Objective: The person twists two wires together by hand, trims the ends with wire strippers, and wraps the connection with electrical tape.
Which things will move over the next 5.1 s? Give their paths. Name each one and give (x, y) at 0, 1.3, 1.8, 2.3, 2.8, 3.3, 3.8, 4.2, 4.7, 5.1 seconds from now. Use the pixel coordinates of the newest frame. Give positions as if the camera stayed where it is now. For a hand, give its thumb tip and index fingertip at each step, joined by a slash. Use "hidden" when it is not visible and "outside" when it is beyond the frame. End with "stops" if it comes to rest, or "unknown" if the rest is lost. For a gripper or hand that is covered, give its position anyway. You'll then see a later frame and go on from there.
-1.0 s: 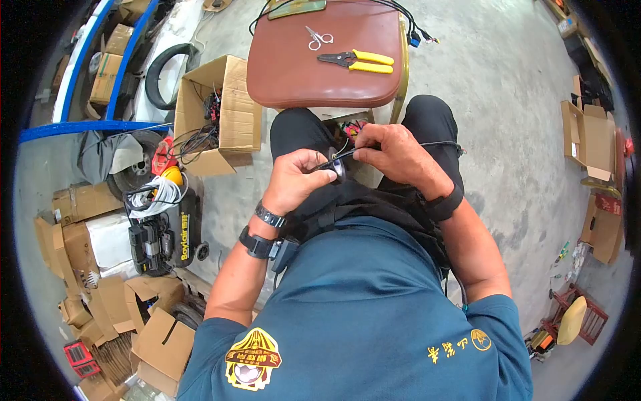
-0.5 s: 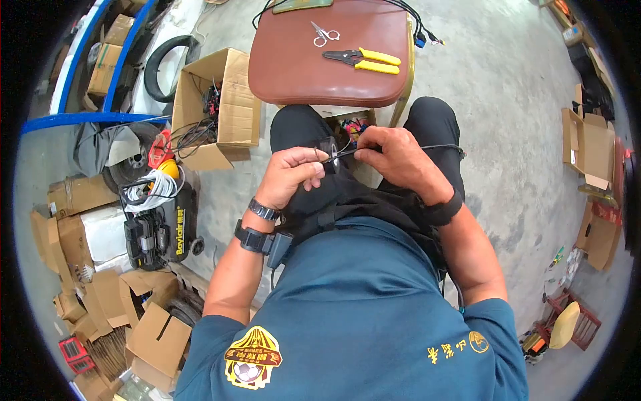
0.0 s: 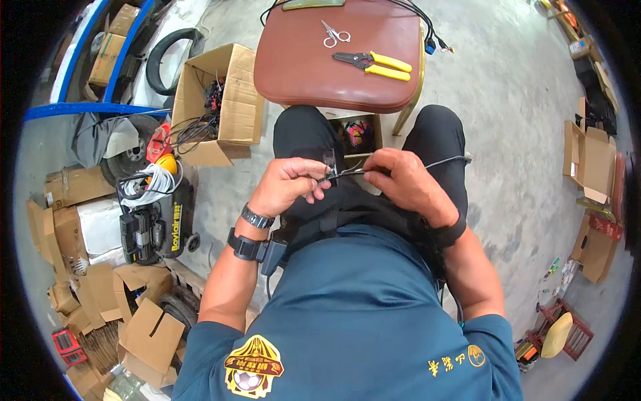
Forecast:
black cable with yellow connector: (376, 169) (378, 195) (380, 195) (382, 204) (388, 195) (390, 195) (390, 188) (389, 187) (393, 187) (398, 192)
roll of black electrical tape: (330, 164) (344, 185) (341, 185) (343, 186) (347, 191) (352, 189) (349, 179) (351, 182) (352, 180) (358, 176)
left hand: (311, 183)/(325, 172) (328, 209)/(333, 195) (332, 210)/(333, 203) (330, 213)/(332, 206) (330, 208)/(333, 198) (328, 204)/(335, 192) (328, 185)/(337, 175) (333, 182)/(340, 174) (337, 177)/(341, 176) (354, 184)/(356, 182)
right hand: (370, 176)/(371, 168) (370, 202)/(370, 194) (372, 201)/(372, 189) (377, 215)/(374, 217) (384, 202)/(385, 195) (388, 201)/(391, 194) (391, 191)/(390, 187) (386, 193)/(387, 189) (387, 192)/(389, 185) (394, 198)/(397, 193)

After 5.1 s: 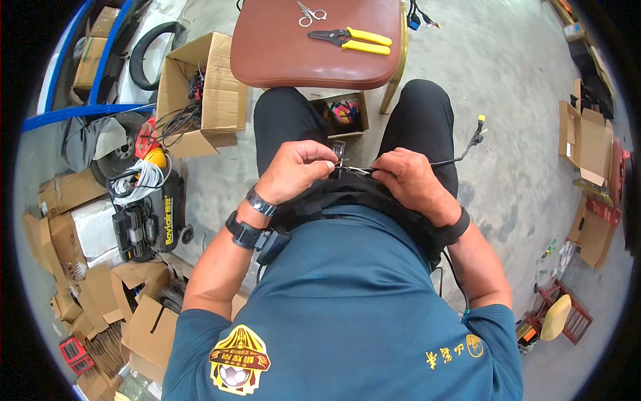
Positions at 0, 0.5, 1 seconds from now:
roll of black electrical tape: (338, 155) (332, 159) (325, 157)
left hand: (333, 163)/(336, 161) (329, 169)/(327, 168) (322, 164)/(322, 165)

